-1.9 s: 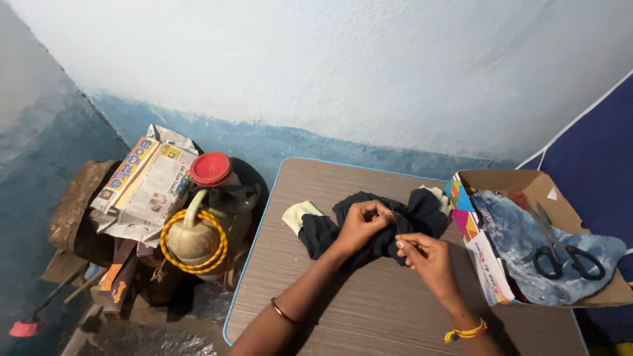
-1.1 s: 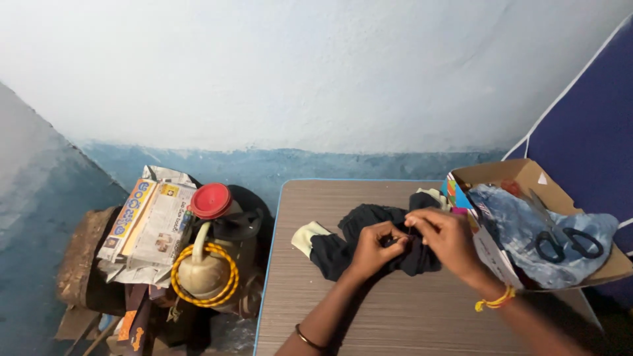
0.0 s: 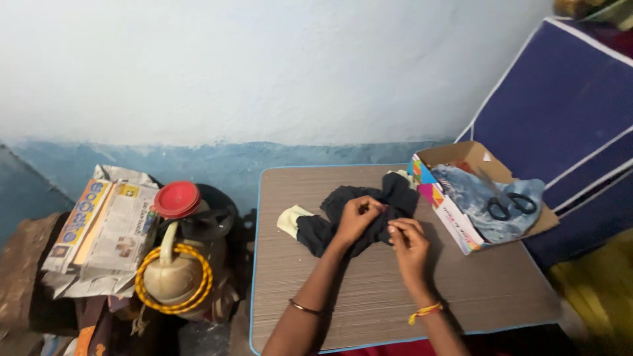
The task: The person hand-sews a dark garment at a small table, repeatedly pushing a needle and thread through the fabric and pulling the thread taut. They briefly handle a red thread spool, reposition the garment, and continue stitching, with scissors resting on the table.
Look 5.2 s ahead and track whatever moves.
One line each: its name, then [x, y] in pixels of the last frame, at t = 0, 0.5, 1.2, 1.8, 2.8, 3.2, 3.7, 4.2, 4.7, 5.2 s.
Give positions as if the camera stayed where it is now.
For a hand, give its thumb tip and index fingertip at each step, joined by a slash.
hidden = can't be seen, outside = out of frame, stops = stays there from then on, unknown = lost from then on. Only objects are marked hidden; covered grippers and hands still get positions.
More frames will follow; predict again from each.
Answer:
sewing needle with thread: [388, 220] [377, 214] [375, 224] [380, 226] [373, 214] [367, 216] [382, 207] [383, 207] [384, 206] [398, 190]
left hand: [377, 209]/[381, 209] [368, 204]/[369, 208] [358, 212]/[357, 217] [361, 214]/[361, 219] [368, 219]/[367, 222] [357, 206]/[357, 210] [372, 213]/[369, 215] [376, 219]/[375, 220] [371, 211]/[371, 214] [372, 212]/[368, 214]
right hand: [393, 229]/[391, 224] [376, 226]/[378, 224] [378, 230]/[382, 230] [385, 233]/[390, 234] [375, 227]/[376, 228] [371, 226]/[372, 220] [389, 209]/[384, 205] [478, 138]/[466, 136] [394, 205]/[388, 205] [404, 184]/[402, 187]

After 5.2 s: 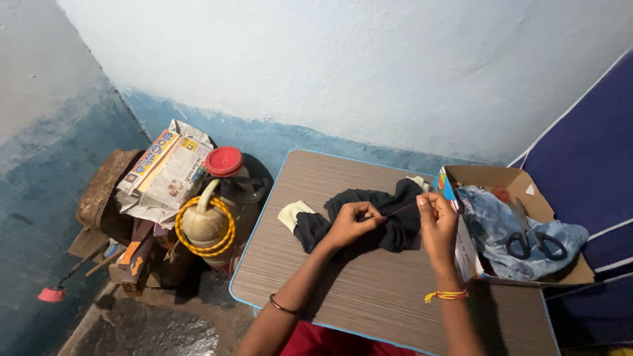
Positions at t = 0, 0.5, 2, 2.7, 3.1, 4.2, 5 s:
dark garment with cream cuffs: [364, 216] [363, 216] [356, 218] [350, 219] [349, 217] [355, 213] [352, 183]
black-handled scissors: [529, 233] [529, 233] [516, 231] [392, 252] [371, 241] [457, 278] [419, 270]
sewing needle with thread: [410, 204] [385, 212] hidden hidden hidden hidden hidden
left hand: [380, 219]/[376, 221] [380, 220]/[377, 220] [357, 196]/[358, 199] [349, 189]/[352, 190] [352, 193]/[353, 193] [343, 191]/[330, 165] [399, 146]/[404, 133]
right hand: [418, 199]/[416, 202] [388, 220]/[386, 209] [508, 246]/[534, 254] [417, 277]/[402, 305] [392, 246]/[366, 271] [456, 294]/[468, 294] [427, 213]/[437, 189]

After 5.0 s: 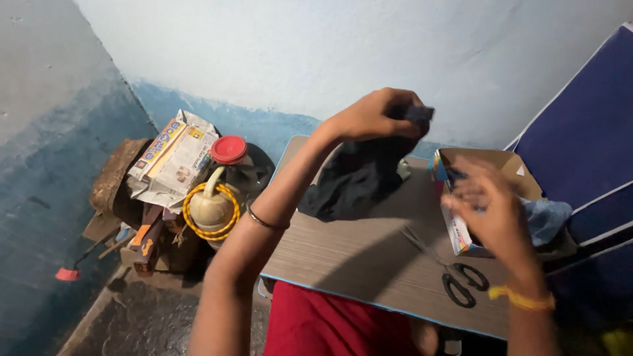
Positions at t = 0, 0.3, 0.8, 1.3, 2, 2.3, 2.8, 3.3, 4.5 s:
dark garment with cream cuffs: [364, 170] [376, 178] [359, 188] [359, 206] [371, 210] [379, 210] [369, 213] [368, 220] [368, 220]
left hand: [415, 130]/[420, 116] [405, 115]/[408, 123] [335, 120]/[348, 125] [341, 183]/[343, 181] [363, 174]/[371, 180] [362, 197]/[362, 193] [347, 195]/[360, 192] [350, 198]/[358, 196] [351, 200]/[361, 207]
right hand: [445, 201]/[456, 175] [426, 141]/[430, 125] [410, 228]/[409, 219] [398, 208]/[402, 200] [412, 205]/[413, 191] [429, 189]/[424, 172] [404, 202]/[394, 198] [392, 206]/[385, 200] [391, 198]/[387, 173]

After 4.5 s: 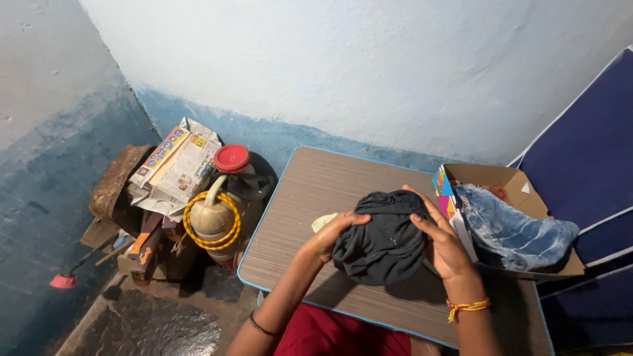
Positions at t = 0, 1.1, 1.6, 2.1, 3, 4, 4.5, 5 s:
dark garment with cream cuffs: [384, 239] [364, 233] [358, 229] [364, 228] [368, 247] [374, 254] [367, 247] [328, 241]
sewing needle with thread: hidden hidden [404, 212] [376, 222] [398, 247] [393, 243] hidden hidden
left hand: [365, 218]/[375, 225] [355, 203]/[371, 209] [338, 201]/[355, 206] [351, 202]/[365, 201] [294, 241]/[294, 227] [361, 239]/[360, 232] [360, 210]/[359, 209] [345, 191]/[342, 192]
right hand: [411, 217]/[405, 190] [391, 232]/[397, 212] [406, 221]/[408, 206] [379, 236]/[384, 220] [418, 251]/[418, 241] [399, 246]/[399, 238] [407, 226]/[405, 221] [452, 206]/[448, 201]

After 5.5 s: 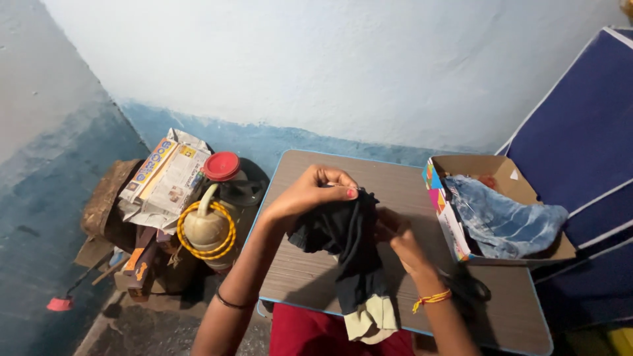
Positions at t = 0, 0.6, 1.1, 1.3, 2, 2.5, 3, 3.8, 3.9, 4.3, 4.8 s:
dark garment with cream cuffs: [348, 242] [378, 211] [380, 219] stops
light blue denim garment: [502, 218] [502, 218] [502, 218] [502, 207] [528, 208] [559, 206] [542, 197] [527, 153] [525, 122] [506, 174] [490, 182]
left hand: [352, 194]/[354, 197] [345, 172]/[346, 168] [399, 211]/[400, 190] [452, 217]/[454, 201] [473, 205]/[472, 203] [499, 202]/[502, 197] [479, 222]/[486, 204] [468, 140]/[468, 136] [467, 115]/[472, 111] [469, 187]/[475, 188] [495, 229]/[490, 228]
right hand: [379, 231]/[372, 217] [431, 210]/[433, 208] [504, 211]/[505, 210] [534, 211]/[536, 208] [533, 216]/[533, 211] [515, 212]/[514, 211] [570, 233]/[569, 227] [579, 237]/[580, 230] [580, 236]/[580, 230] [577, 241]/[580, 237] [571, 239]/[575, 234]

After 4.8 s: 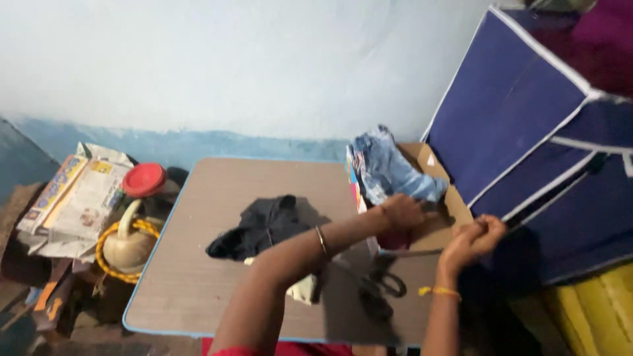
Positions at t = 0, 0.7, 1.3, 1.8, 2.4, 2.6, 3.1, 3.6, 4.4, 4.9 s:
red thread spool: hidden hidden [311, 196] [327, 214] [325, 199] [320, 202] [318, 196] [318, 198] [246, 172] [265, 181]
left hand: [419, 217]/[415, 216] [408, 219]/[410, 203] [304, 191]/[313, 190] [317, 207]/[328, 204] [317, 209]/[323, 197] [313, 206]/[315, 195] [310, 203]/[312, 189] [305, 201]/[314, 192] [234, 172]/[235, 165] [246, 173]/[260, 162]
right hand: [480, 222]/[482, 217] [478, 220]/[477, 217] [439, 205]/[441, 203] [409, 208]/[414, 206] [326, 199]/[320, 184] [330, 197]/[330, 193] [342, 198]/[344, 187] [373, 187]/[368, 184] [363, 202]/[364, 185] [269, 206]/[269, 184]

